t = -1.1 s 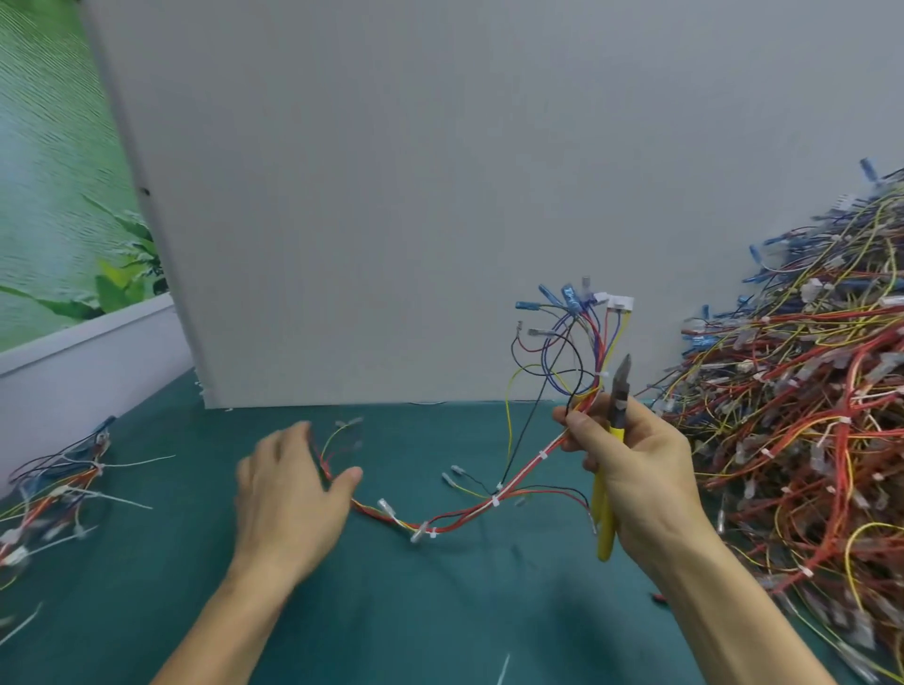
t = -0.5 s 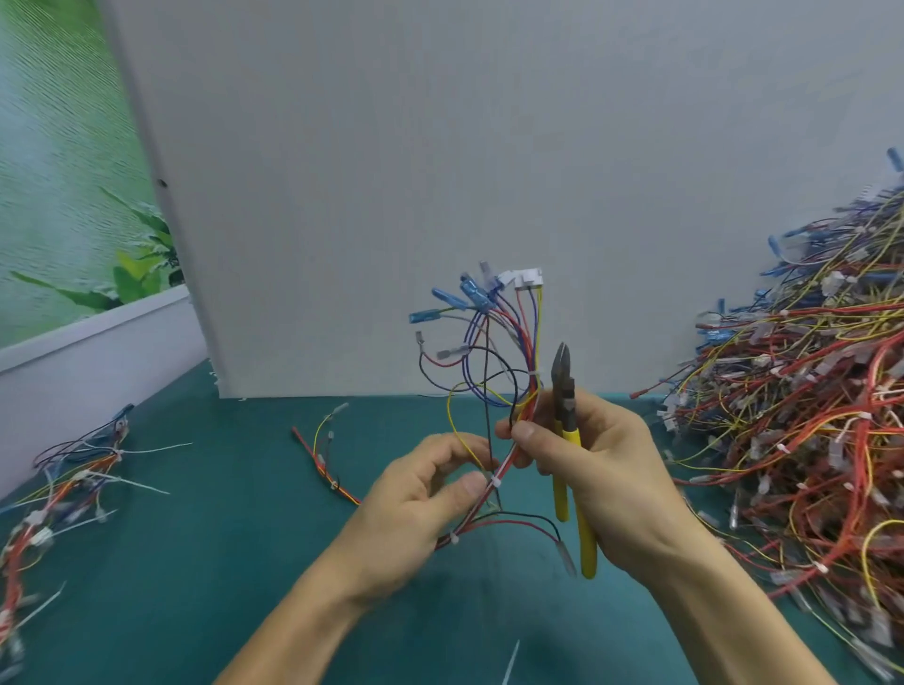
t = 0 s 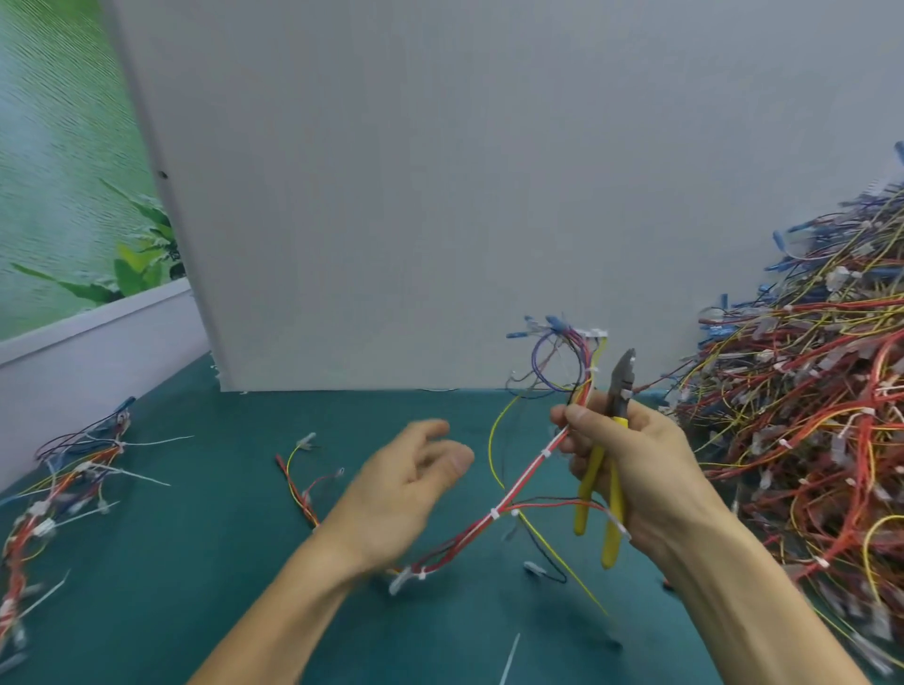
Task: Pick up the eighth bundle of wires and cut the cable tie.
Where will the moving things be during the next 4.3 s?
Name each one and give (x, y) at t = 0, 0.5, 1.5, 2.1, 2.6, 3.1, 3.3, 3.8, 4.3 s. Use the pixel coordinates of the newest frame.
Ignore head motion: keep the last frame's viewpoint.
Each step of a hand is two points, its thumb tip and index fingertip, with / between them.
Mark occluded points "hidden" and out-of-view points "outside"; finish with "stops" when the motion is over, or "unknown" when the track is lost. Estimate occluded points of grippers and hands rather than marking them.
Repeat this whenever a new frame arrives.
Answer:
multicolored wire bundle with blue connectors: (525, 475) (534, 498) (495, 510) (537, 463) (718, 270) outside outside outside hidden
yellow-handled wire cutters: (609, 452) (622, 458) (607, 570) (572, 403) (734, 176) outside outside outside (535, 533)
left hand: (471, 454)/(464, 428) (382, 401)/(401, 385) (482, 518)/(483, 510) (520, 481)/(499, 442) (465, 566)/(417, 423) (444, 534)/(446, 473) (465, 567)/(459, 499) (470, 571)/(457, 495) (431, 587)/(430, 520)
right hand: (563, 413)/(569, 406) (566, 428)/(567, 426) (521, 502)/(538, 527) (541, 386)/(547, 404) (689, 167)/(698, 181) outside outside outside (456, 542)/(479, 500)

